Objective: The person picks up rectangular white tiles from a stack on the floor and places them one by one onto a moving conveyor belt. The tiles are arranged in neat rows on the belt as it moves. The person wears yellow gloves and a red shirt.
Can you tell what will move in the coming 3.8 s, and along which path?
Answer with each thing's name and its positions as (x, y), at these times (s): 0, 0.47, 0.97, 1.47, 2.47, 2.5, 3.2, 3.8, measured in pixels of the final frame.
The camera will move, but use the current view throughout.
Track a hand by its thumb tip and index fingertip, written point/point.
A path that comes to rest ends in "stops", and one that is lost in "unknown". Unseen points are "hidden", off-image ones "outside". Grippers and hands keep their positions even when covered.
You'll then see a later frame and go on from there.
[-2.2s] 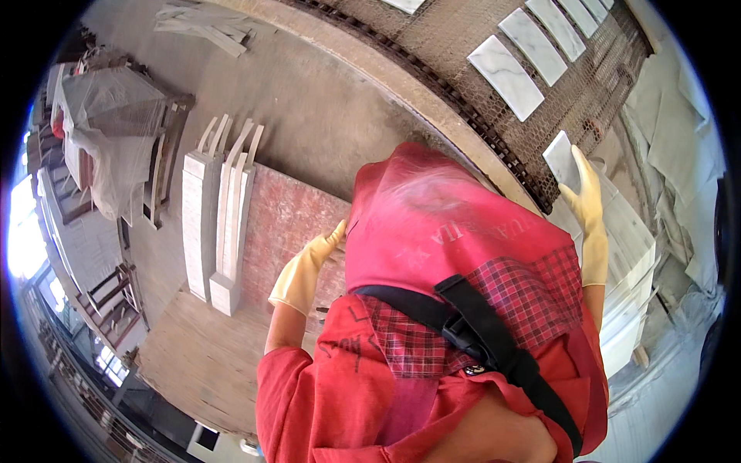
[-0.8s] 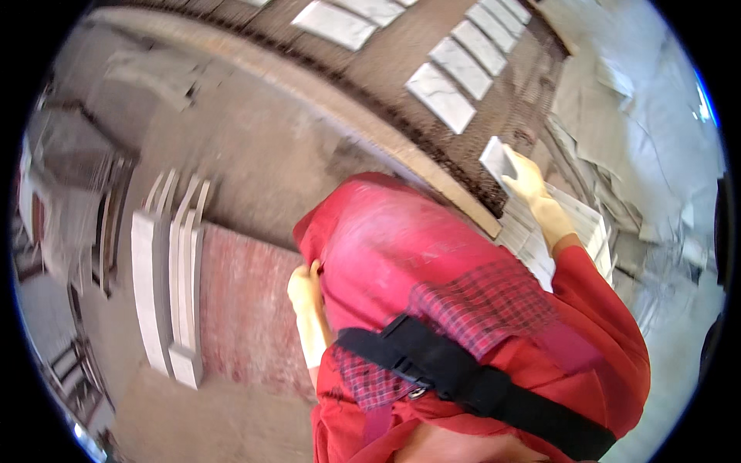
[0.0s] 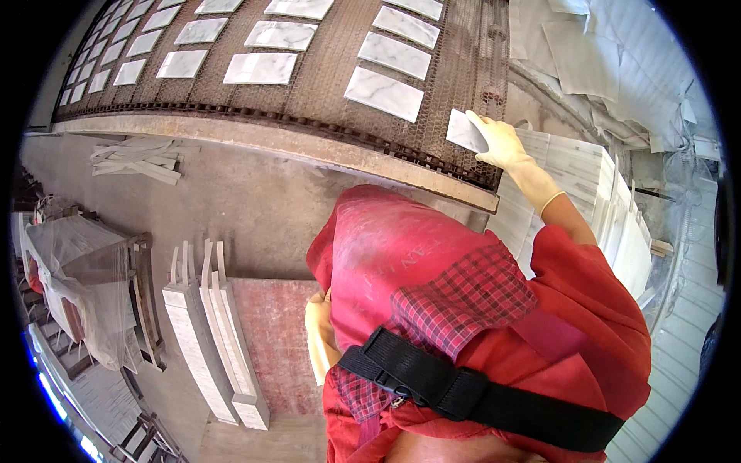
white marble tile: (469, 132) (472, 133) (445, 129) stops
left hand: (329, 287)/(332, 301) (328, 293)/(330, 306) (331, 293)/(332, 308) (324, 299)/(329, 305) (336, 407)/(305, 398) (329, 413)/(295, 406) outside (382, 456)/(386, 456)
right hand: (482, 156)/(470, 112) (486, 151)/(473, 113) (461, 202)/(420, 158) (369, 343)/(303, 322) (303, 392)/(240, 397) (312, 403)/(247, 409) outside (338, 462)/outside

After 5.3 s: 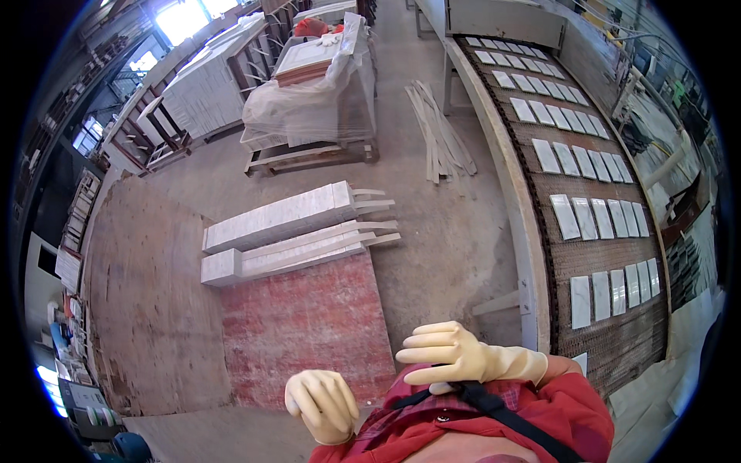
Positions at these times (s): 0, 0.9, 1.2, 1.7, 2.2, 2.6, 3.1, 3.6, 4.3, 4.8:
left hand: (300, 401)/(322, 419) (400, 373)/(404, 391) (400, 372)/(390, 384) (398, 373)/(387, 380) (369, 362)/(366, 369) (373, 314)/(370, 312) (364, 256)/(363, 259) (350, 232)/(352, 231) (319, 255)/(322, 260) (291, 264)/(292, 269)
right hand: (427, 395)/(406, 375) (492, 327)/(487, 308) (489, 330)/(483, 312) (481, 328)/(476, 312) (471, 302)/(469, 287) (449, 281)/(447, 266) (423, 236)/(422, 227) (388, 238)/(386, 233) (348, 256)/(341, 254) (275, 256)/(262, 248)

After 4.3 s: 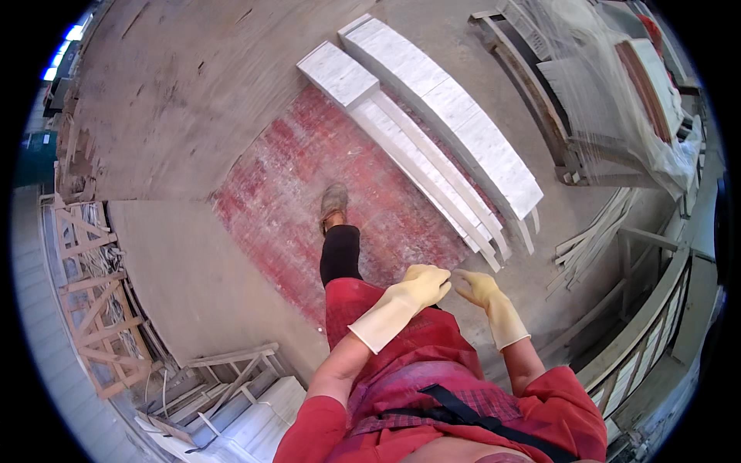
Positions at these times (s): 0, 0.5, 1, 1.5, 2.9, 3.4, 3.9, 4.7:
small stack of white marble tiles: (362, 95) (362, 95) (362, 95) (362, 98) (448, 279) (491, 286) (527, 332) (492, 373)
left hand: (447, 284)/(441, 280) (413, 219)/(406, 220) (411, 188)/(407, 182) (396, 172)/(394, 167) (432, 207)/(433, 217) (478, 244)/(497, 250) (533, 316)/(543, 301) (509, 364)/(517, 333)
right hand: (457, 290)/(456, 270) (408, 175)/(406, 146) (381, 92)/(367, 68) (379, 98)/(370, 72) (443, 284)/(457, 272) (513, 296)/(502, 268) (561, 349)/(546, 311) (516, 398)/(514, 353)

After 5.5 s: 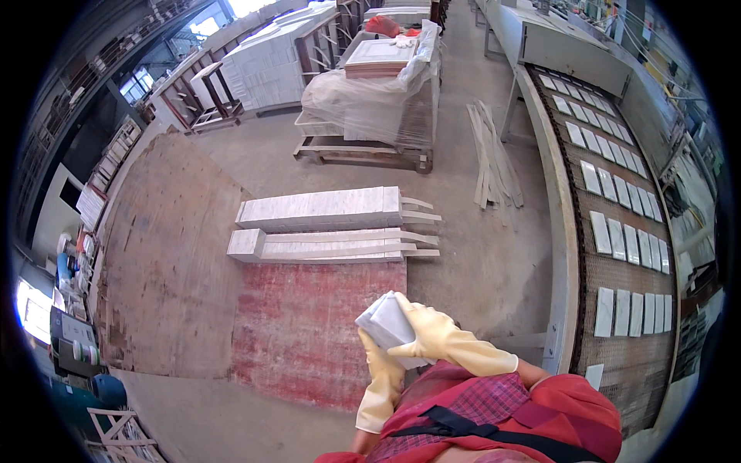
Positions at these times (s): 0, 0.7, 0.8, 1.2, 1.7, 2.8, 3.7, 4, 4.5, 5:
small stack of white marble tiles: (394, 330) (456, 346) (468, 352) (485, 371) (512, 336) (552, 310) (583, 319) (585, 324) (587, 334) (586, 340)
white marble tile: hidden hidden hidden (527, 371) (566, 366) (606, 360) (615, 358) stops
white marble tile: hidden hidden hidden hidden hidden (614, 357) (630, 360) stops
white marble tile: hidden hidden hidden hidden hidden hidden hidden hidden (619, 346) (640, 354)
left hand: (361, 328)/(378, 315) (435, 339)/(454, 332) (446, 343)/(464, 332) (468, 361)/(499, 339) (500, 309)/(535, 306) (546, 283)/(564, 287) (589, 294)/(586, 308) (595, 320)/(580, 315) (596, 317)/(588, 334) (599, 323)/(583, 342)
right hand: (393, 354)/(402, 292) (458, 366)/(478, 310) (471, 371)/(489, 317) (529, 386)/(525, 336) (567, 366)/(573, 343) (599, 368)/(621, 347) (603, 341)/(614, 318) (577, 340)/(597, 322) (607, 353)/(614, 337) (626, 369)/(645, 349)

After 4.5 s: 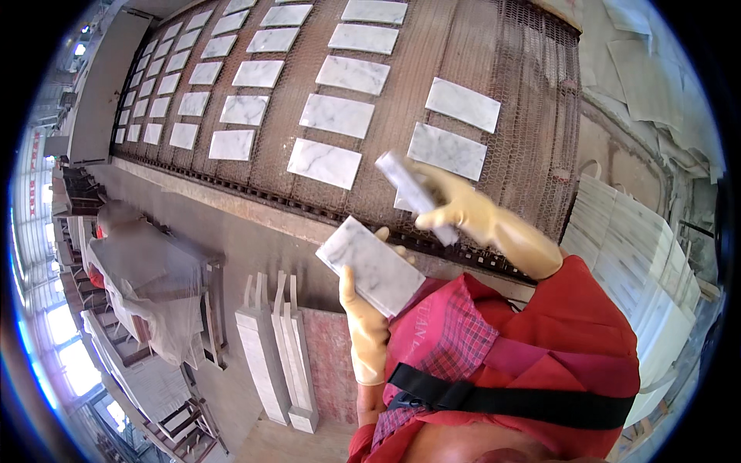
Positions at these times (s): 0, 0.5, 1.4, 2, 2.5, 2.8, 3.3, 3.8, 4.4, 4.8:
small stack of white marble tiles: (370, 266) (383, 261) (396, 247) (404, 223) (416, 240) (404, 243) (406, 245) (411, 247) (399, 259) (382, 256)
white marble tile: (415, 197) (462, 65) stops
white marble tile: hidden (464, 58) (483, 33) (483, 33) (483, 33) (483, 33) (483, 33) (472, 35) stops
white marble tile: hidden hidden hidden hidden (465, 45) (469, 16) (474, 20) (474, 20) (474, 20) hidden
left hand: (342, 268)/(379, 233) (353, 261)/(391, 234) (367, 246)/(398, 229) (415, 225)/(391, 206) (425, 240)/(417, 223) (406, 243)/(403, 231) (407, 246)/(408, 234) (410, 246)/(407, 230) (403, 257)/(397, 235) (384, 251)/(363, 235)
right hand: (419, 225)/(403, 164) (476, 88)/(456, 45) (473, 69)/(466, 36) (417, 258)/(407, 194) (471, 71)/(473, 27) (480, 31)/outside (475, 43)/(471, 19) (473, 59)/(463, 32) (443, 195)/(426, 150) (400, 293)/(377, 226)

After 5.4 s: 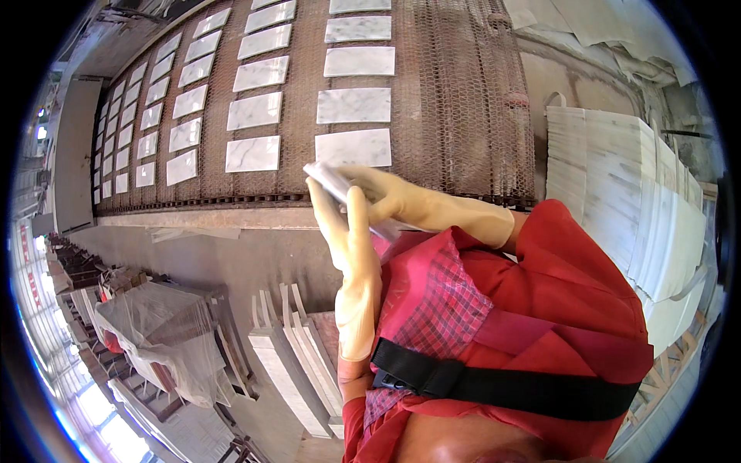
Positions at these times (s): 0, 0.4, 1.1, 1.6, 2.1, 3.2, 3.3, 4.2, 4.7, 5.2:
white marble tile: (353, 148) (353, 148) (353, 148) (353, 148) (346, 151) (330, 153) stops
small stack of white marble tiles: (345, 194) (463, 145) (474, 130) (464, 116) (470, 115) (464, 114) (463, 114) (451, 113) (451, 113) hidden
white marble tile: hidden (461, 148) (475, 161) (473, 158) (473, 158) (473, 158) (473, 158) (457, 159) (454, 134) hidden
left hand: (347, 191)/(314, 177) (347, 213)/(345, 193) (344, 228)/(346, 208) (348, 235)/(348, 216) (344, 244)/(344, 225) unknown
right hand: (354, 226)/(319, 177) (475, 172)/(454, 118) (487, 152)/(459, 107) (458, 135)/(432, 103) (372, 169)/(356, 129) (474, 129)/(461, 95) (473, 129)/(459, 93) (468, 171)/(452, 134) (460, 147)/(442, 115) (390, 138)/(388, 117)

